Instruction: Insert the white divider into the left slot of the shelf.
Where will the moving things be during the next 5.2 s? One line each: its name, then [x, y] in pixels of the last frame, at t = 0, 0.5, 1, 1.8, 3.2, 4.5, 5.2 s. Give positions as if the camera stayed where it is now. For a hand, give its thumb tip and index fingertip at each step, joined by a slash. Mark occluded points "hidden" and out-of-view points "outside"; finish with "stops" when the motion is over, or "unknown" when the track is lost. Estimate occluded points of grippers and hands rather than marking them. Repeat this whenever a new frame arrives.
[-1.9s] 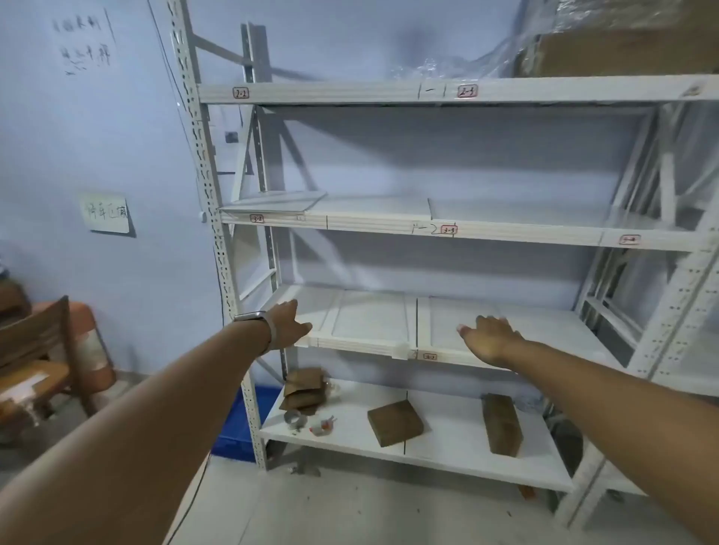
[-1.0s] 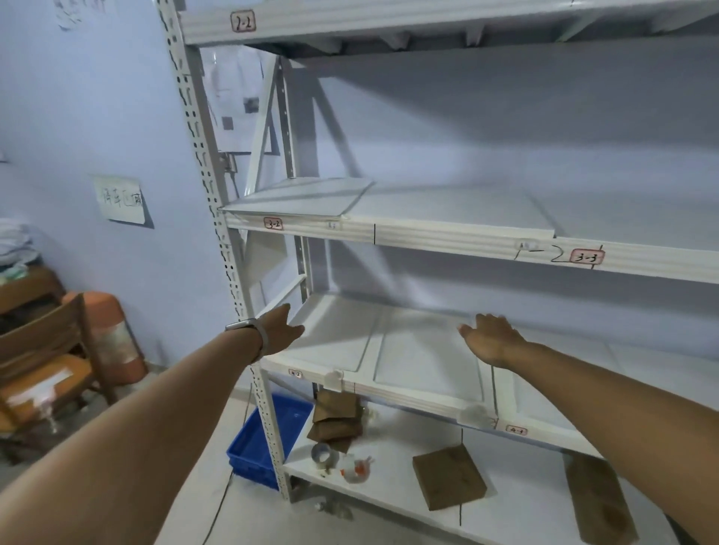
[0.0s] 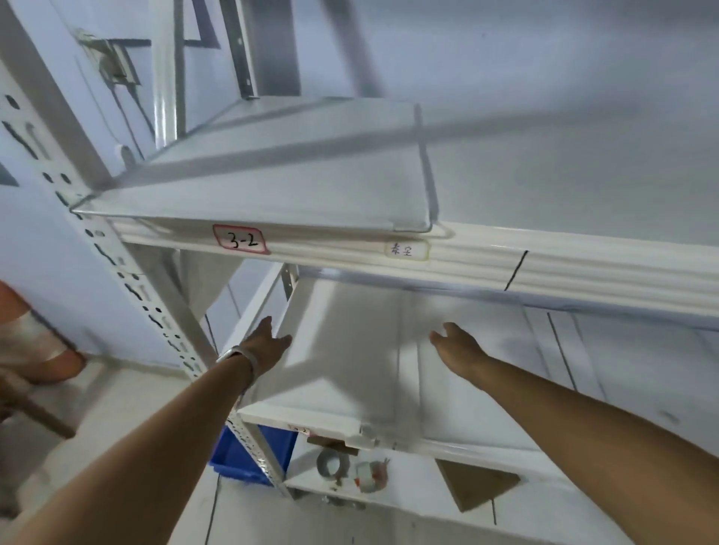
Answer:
white divider panel: [343, 343] [343, 343] [338, 350] [357, 340] [368, 349] [379, 349] [368, 353]
left hand: [292, 336]/[268, 317] [291, 355]/[273, 349] [280, 359]/[269, 365] [323, 314]/[322, 302] [365, 293]/[350, 288] [375, 292]/[363, 290] [371, 297]/[362, 304]
right hand: [432, 332]/[447, 323] [403, 363]/[414, 363] [403, 390]/[396, 393] [414, 415]/[414, 417] [362, 421]/[369, 440] [354, 431]/[367, 441] [352, 428]/[369, 432]

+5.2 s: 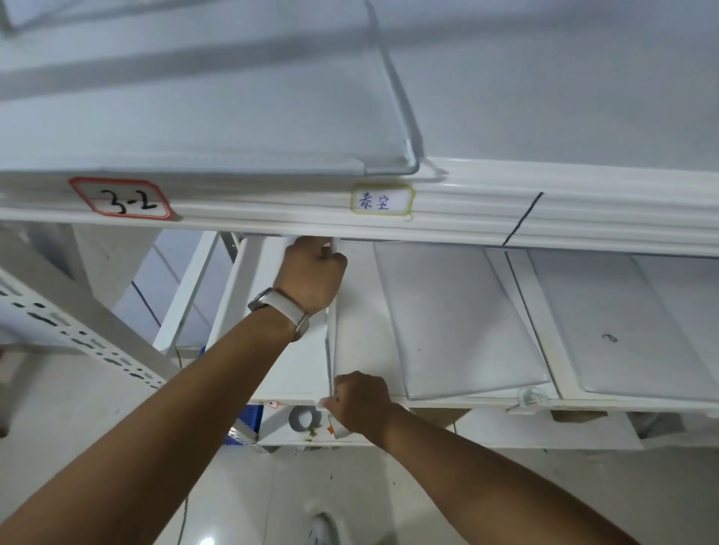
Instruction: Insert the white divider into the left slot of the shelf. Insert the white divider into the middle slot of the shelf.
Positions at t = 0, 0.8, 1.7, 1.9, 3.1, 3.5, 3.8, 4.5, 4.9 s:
white divider panel: [333, 317] [330, 297] stops
white divider panel: [458, 318] [458, 318] [459, 321] [456, 315] [549, 316] [556, 323] [563, 328] [575, 329] [576, 329]
left hand: [332, 257]/[321, 266] [444, 255]/[425, 249] [413, 339]/[411, 345] [425, 330]/[429, 333] [610, 280]/[598, 277] [606, 271]/[619, 278] [611, 267]/[628, 274] [627, 271]/[630, 269] [630, 280]/[634, 288]
right hand: [322, 396]/[341, 396] [537, 334]/[537, 311] [546, 355]/[548, 359] [542, 372]/[540, 373] [551, 400]/[546, 406] [541, 393]/[539, 392] [541, 385]/[539, 393] [546, 382]/[554, 400] [547, 380]/[549, 396]

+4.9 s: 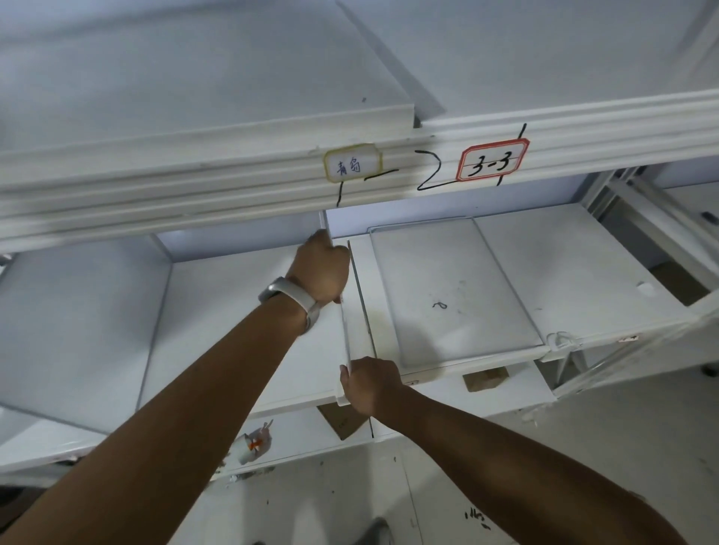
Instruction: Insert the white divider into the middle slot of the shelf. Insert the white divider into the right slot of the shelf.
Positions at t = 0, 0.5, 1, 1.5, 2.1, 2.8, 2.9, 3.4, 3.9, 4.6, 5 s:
white divider panel: [342, 310] [342, 314] [339, 318] [472, 264] stops
white divider panel: [449, 290] [449, 290] [449, 290] [449, 290] [449, 290] [450, 297] [447, 296] [498, 265] [553, 262] [570, 271] [569, 271]
left hand: [339, 254]/[338, 262] [335, 256]/[338, 259] [335, 256]/[337, 244] [412, 242]/[391, 211] [425, 289]/[390, 279] [410, 323]/[394, 331] [414, 315]/[411, 320] [520, 220]/[515, 211] [587, 208]/[595, 207] [628, 198]/[630, 200] [628, 195]/[631, 201]
right hand: [347, 366]/[358, 381] [349, 368]/[358, 383] [338, 388]/[360, 377] [450, 325]/[455, 307] [569, 299]/[570, 305] [547, 327]/[546, 329] [550, 328]/[547, 331] [572, 312]/[566, 321] [580, 330]/[591, 337] [577, 327]/[582, 335] [576, 325]/[581, 333]

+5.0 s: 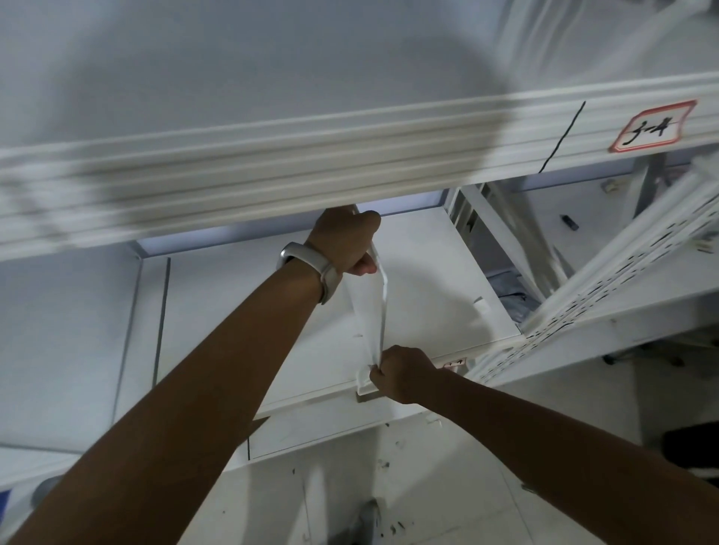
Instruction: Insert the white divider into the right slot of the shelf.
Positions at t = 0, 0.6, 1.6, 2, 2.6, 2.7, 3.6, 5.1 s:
white divider panel: [367, 299] [374, 300] [380, 300] [381, 298] [379, 296] [379, 295] [373, 293] [359, 270]
left hand: [370, 225]/[371, 232] [381, 225]/[381, 226] [384, 238]/[391, 239] [386, 234]/[389, 238] [383, 230]/[386, 233] [383, 228]/[385, 232] [380, 242]/[388, 240] [362, 373]/[359, 357]
right hand: [372, 361]/[386, 366] [374, 367]/[388, 373] [375, 351]/[395, 359] [376, 351]/[397, 360] [371, 354]/[392, 358] [370, 352]/[392, 354] [367, 353]/[388, 359] [375, 379]/[371, 386]

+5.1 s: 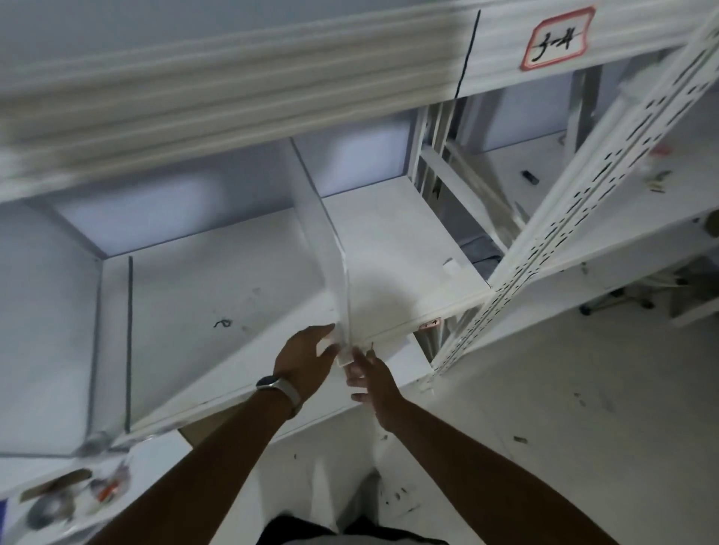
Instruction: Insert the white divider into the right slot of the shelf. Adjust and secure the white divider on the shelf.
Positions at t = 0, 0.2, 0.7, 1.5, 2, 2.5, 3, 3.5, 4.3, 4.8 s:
white divider panel: [45, 331] [45, 331] [45, 331] [45, 331] [45, 331] [45, 331] [45, 331] [54, 339] [56, 343] [62, 340]
white divider panel: [321, 242] [323, 241] [326, 252] [347, 243] [358, 238] stops
left hand: [336, 342]/[333, 328] [345, 348]/[342, 341] [345, 353]/[344, 359] [361, 350]/[359, 357] [263, 356]/[252, 322] [77, 431]/[85, 423] [22, 477]/[23, 463] [48, 475]/[60, 478] [57, 459]/[66, 470] [78, 458]/[72, 466]
right hand: [351, 347]/[350, 356] [361, 339]/[346, 352] [358, 350]/[353, 353] [373, 337]/[371, 346] [342, 388]/[332, 385] [165, 404]/[161, 406] [101, 445]/[103, 467] [90, 446]/[89, 458] [98, 444]/[108, 448] [105, 444]/[115, 447]

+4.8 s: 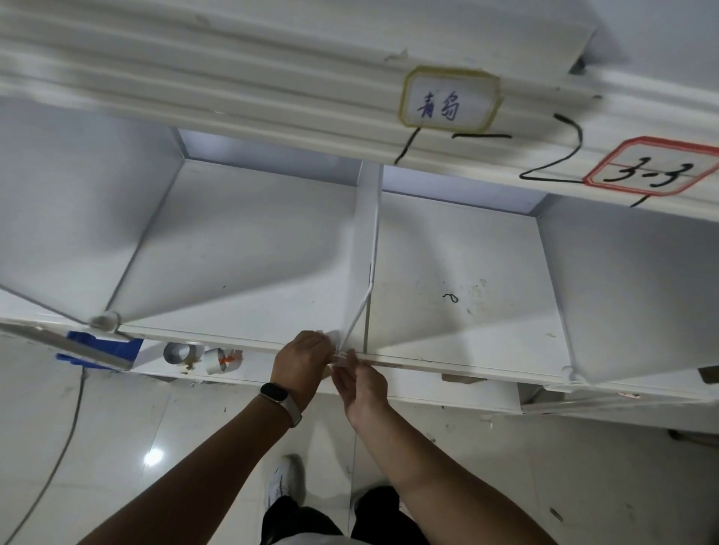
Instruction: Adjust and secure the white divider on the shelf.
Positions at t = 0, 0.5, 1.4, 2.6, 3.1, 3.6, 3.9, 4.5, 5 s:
white divider panel: [363, 256] [375, 255] [384, 246] [372, 256] stops
left hand: [332, 356]/[329, 360] [339, 356]/[337, 360] [335, 375]/[344, 347] [49, 312]/[38, 316] [72, 332]/[82, 313] [84, 337]/[75, 340] [86, 333]/[79, 337] [87, 332]/[82, 334] [109, 337]/[102, 339]
right hand: [344, 353]/[340, 357] [348, 357]/[348, 356] [356, 361]/[356, 354] [188, 353]/[184, 372] [84, 317]/[89, 337] [116, 323]/[102, 332] [120, 324]/[113, 335] [129, 326]/[126, 335] [141, 327]/[126, 335]

